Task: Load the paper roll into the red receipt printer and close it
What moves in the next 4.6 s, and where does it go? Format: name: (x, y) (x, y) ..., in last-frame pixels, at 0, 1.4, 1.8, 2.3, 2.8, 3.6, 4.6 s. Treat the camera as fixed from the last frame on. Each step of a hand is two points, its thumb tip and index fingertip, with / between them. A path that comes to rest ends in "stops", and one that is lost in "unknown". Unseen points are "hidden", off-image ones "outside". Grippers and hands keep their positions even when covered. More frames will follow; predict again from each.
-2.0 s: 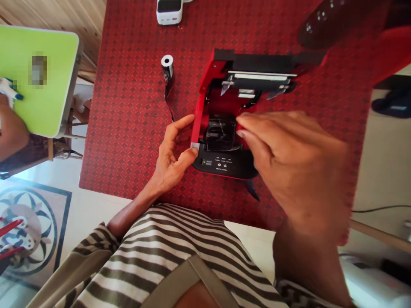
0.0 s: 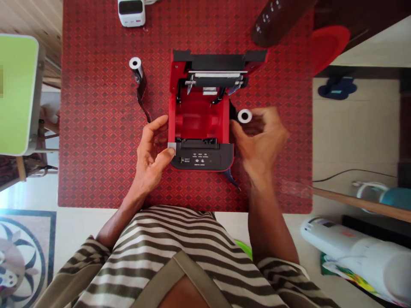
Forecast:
black paper roll with narrow core: hidden (244, 136) (200, 124) (200, 124) (196, 128) (195, 126) (196, 130)
left hand: (174, 152)/(168, 119) (175, 152)/(169, 120) (177, 152)/(171, 123) (176, 152)/(171, 122) (176, 151)/(170, 122) (167, 107)/(157, 78) (183, 18)/(174, 79)
right hand: (231, 117)/(241, 116) (234, 145)/(220, 121) (197, 126)/(190, 129) (192, 122)/(186, 128) (197, 144)/(185, 146) (204, 134)/(192, 144) (208, 144)/(199, 156)

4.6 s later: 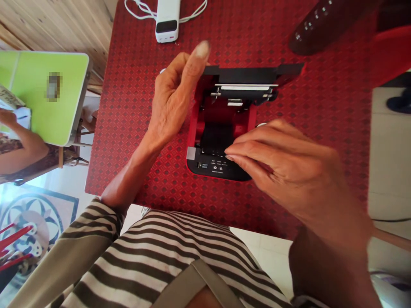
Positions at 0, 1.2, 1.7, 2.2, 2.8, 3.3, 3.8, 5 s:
red and black receipt printer with hinged lid: (225, 122) (225, 135) (226, 137) (226, 138) (226, 125) (228, 121) (227, 119) (225, 122)
black paper roll with narrow core: (218, 137) hidden hidden hidden (217, 138) (217, 138) (218, 133) (256, 165)
left hand: (217, 36)/(201, 87) (203, 144)/(195, 111) (200, 155)/(193, 119) (197, 154)/(193, 121) (198, 146)/(193, 124) (197, 155)/(193, 125) (197, 157)/(194, 126) (190, 157)/(189, 123)
right hand: (229, 151)/(218, 162) (233, 164)/(247, 135) (254, 175)/(270, 154) (251, 177)/(255, 159) (237, 176)/(244, 155) (230, 134)/(210, 136) (217, 135)/(210, 136) (241, 168)/(242, 157)

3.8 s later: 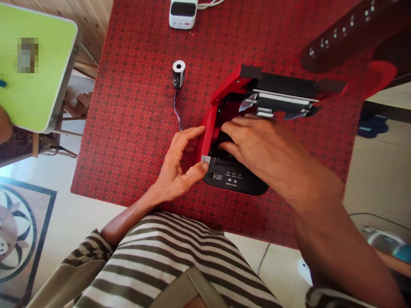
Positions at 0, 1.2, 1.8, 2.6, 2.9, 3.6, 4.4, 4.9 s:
black paper roll with wide core: (280, 143) (280, 143) (280, 143) outside (312, 208) (242, 149) (232, 139) (230, 137)
black paper roll with narrow core: (225, 139) (257, 174) (255, 175) hidden hidden hidden hidden hidden
right hand: (224, 141)/(217, 140) (242, 176)/(244, 165) (257, 154)/(270, 139) (323, 202)/(367, 181) (318, 232)/(268, 192) (230, 154)/(227, 143) (226, 141)/(223, 141) (225, 137)/(221, 140)

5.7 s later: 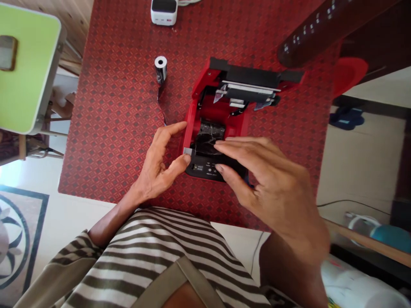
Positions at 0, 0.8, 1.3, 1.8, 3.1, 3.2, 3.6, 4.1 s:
red and black receipt printer with hinged lid: (222, 120) (225, 136) (222, 137) (224, 137) (222, 137) (224, 128) (224, 124) (222, 120)
left hand: (191, 157)/(190, 126) (201, 130)/(193, 102) (196, 138)/(192, 109) (190, 137)/(190, 117) (188, 151)/(189, 123) (189, 151)/(189, 122) (185, 153)/(186, 123) (189, 155)/(188, 125)
right hand: (222, 160)/(206, 150) (227, 164)/(214, 159) (228, 167)/(235, 139) (232, 175)/(261, 147) (237, 175)/(272, 158) (234, 178)/(266, 158) (255, 144)/(242, 136) (211, 134)/(208, 137)

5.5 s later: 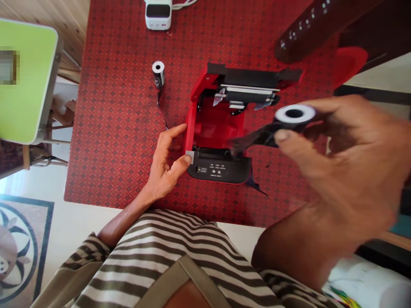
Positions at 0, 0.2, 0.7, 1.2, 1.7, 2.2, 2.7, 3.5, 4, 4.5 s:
black paper roll with wide core: (292, 118) (316, 111) (264, 131) stops
black paper roll with narrow core: hidden hidden (244, 166) (244, 166) (244, 164) (252, 147) (212, 131) (211, 136) stops
right hand: (271, 128)/(271, 114) (309, 110)/(312, 88) (239, 134)/(246, 127) (249, 147)/(252, 133) (228, 164)/(225, 159) (242, 160)/(240, 138) (216, 133)/(202, 131) (220, 146)/(201, 146) (230, 145)/(210, 159) (216, 143)/(221, 162)

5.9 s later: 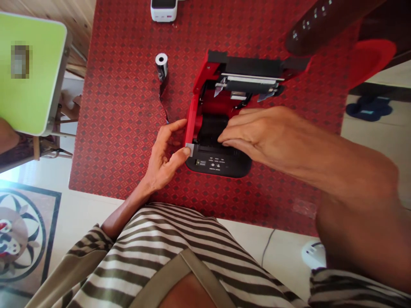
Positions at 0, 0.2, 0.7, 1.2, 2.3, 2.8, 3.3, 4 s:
red and black receipt printer with hinged lid: (225, 115) (225, 115) (229, 117) (225, 131) (225, 132) (222, 132) (223, 118) (226, 115)
left hand: (190, 149)/(188, 124) (192, 154)/(188, 118) (182, 28)/(202, 68) (203, 134)/(194, 96) (195, 141)/(191, 114) (192, 147)/(191, 119) (195, 146)/(193, 120) (192, 148)/(190, 120)
right hand: (218, 133)/(222, 150) (230, 131)/(225, 145) (237, 152)/(224, 153) (236, 160)/(218, 157) (235, 170)/(261, 141) (226, 178)/(251, 150) (215, 178)/(234, 155) (210, 129)/(205, 131)

